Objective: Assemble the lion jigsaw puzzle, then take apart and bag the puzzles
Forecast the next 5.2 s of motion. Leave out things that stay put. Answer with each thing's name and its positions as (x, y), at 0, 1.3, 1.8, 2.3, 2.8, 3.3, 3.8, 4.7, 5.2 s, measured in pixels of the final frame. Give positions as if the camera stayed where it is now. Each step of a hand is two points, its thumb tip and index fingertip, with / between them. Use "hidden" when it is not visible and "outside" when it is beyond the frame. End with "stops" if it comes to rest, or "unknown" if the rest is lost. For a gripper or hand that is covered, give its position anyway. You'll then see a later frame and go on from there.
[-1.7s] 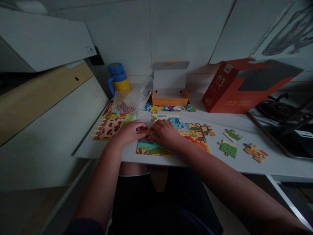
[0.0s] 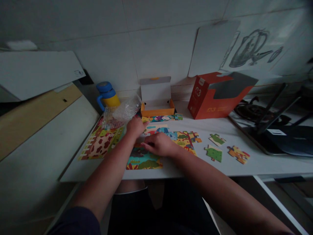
yellow and green jigsaw piece: (145, 120) (159, 131) (167, 153) (166, 151) (166, 151) hidden hidden hidden hidden
left hand: (149, 121)/(142, 122) (152, 123)/(152, 121) (152, 128)/(152, 130) (153, 130)/(151, 131) (153, 132)/(151, 133) (182, 186)/(179, 157) (176, 178)/(178, 160) (171, 169)/(178, 156) (172, 169)/(178, 156)
right hand: (143, 145)/(148, 149) (159, 131)/(156, 129) (171, 153)/(170, 152) (173, 154)/(173, 154) (187, 150)/(188, 150) (187, 150)/(186, 152) (185, 151)/(186, 153) (180, 119)/(182, 116) (183, 116)/(183, 118)

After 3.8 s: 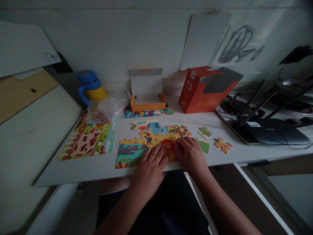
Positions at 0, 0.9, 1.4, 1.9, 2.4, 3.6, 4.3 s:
pale blue and green jigsaw piece: (169, 112) (169, 111) (168, 116) (167, 114) (164, 119) (166, 118) (163, 123)
left hand: (167, 172)/(168, 154) (162, 164)/(168, 150) stops
right hand: (175, 145)/(176, 147) (170, 114)/(172, 111) (173, 111)/(174, 113) (165, 120)/(170, 117) (163, 119)/(164, 116) (163, 125)/(163, 119) (203, 137)/(210, 135)

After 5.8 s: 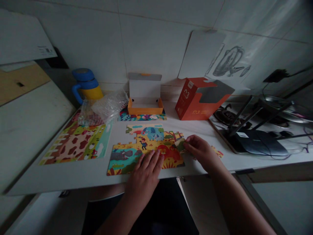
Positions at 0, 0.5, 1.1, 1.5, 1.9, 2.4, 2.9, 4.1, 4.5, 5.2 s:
green and cream jigsaw piece: (180, 144) (156, 164) (148, 162) (123, 132) (117, 122) (121, 124) (123, 129) stops
green treetop jigsaw piece: (195, 154) (195, 154) (197, 154) (196, 152) (186, 141) (168, 127) stops
left hand: (158, 174)/(164, 157) (154, 170)/(156, 165) (148, 165)/(147, 157) (122, 133)/(120, 127) (120, 123)/(118, 121) (121, 127)/(118, 122) (121, 128)/(121, 124) (123, 130)/(123, 125) (124, 131)/(125, 129) (125, 133)/(128, 131)
right hand: (184, 143)/(187, 143) (160, 169)/(166, 171) (195, 158)/(197, 151) (193, 156)/(199, 148) (184, 140)/(188, 138) (167, 122)/(168, 122) (169, 122)/(170, 123) stops

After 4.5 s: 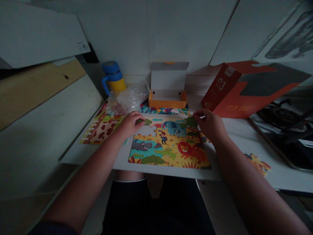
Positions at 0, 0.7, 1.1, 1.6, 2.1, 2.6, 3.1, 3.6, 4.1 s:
right hand: (195, 117)/(194, 117) (195, 117)/(194, 117) (195, 117)/(193, 116) (193, 122)/(192, 117) (189, 126)/(189, 119) (189, 126)/(188, 119) (191, 124)/(189, 120) (208, 141)/(206, 133) (209, 138)/(216, 135)

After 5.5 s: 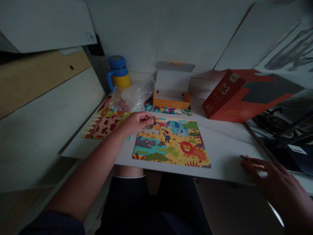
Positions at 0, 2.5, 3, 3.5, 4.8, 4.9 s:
yellow and orange patterned jigsaw piece: hidden hidden hidden (253, 158) (152, 125) (152, 125)
orange and brown jigsaw piece: (148, 125) (143, 132) stops
left hand: (152, 121)/(153, 120) (146, 123)/(147, 121) stops

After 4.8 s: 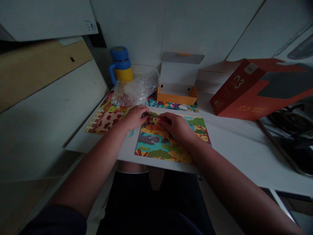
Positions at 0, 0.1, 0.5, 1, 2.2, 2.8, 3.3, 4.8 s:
yellow and orange patterned jigsaw piece: (156, 121) (155, 121) (156, 123) (156, 123) (163, 127) stops
left hand: (147, 117)/(150, 115) (148, 117)/(150, 116) (148, 117)/(149, 116) (151, 120)/(151, 116) (160, 130)/(155, 117) (173, 152)/(167, 132) (172, 153)/(168, 133) (174, 153)/(170, 133)
right hand: (161, 123)/(158, 119) (161, 124)/(157, 119) (159, 127)/(157, 121) (158, 127)/(157, 122) (177, 137)/(181, 124) (179, 136)/(185, 124) (181, 139)/(184, 127) (181, 139)/(183, 128)

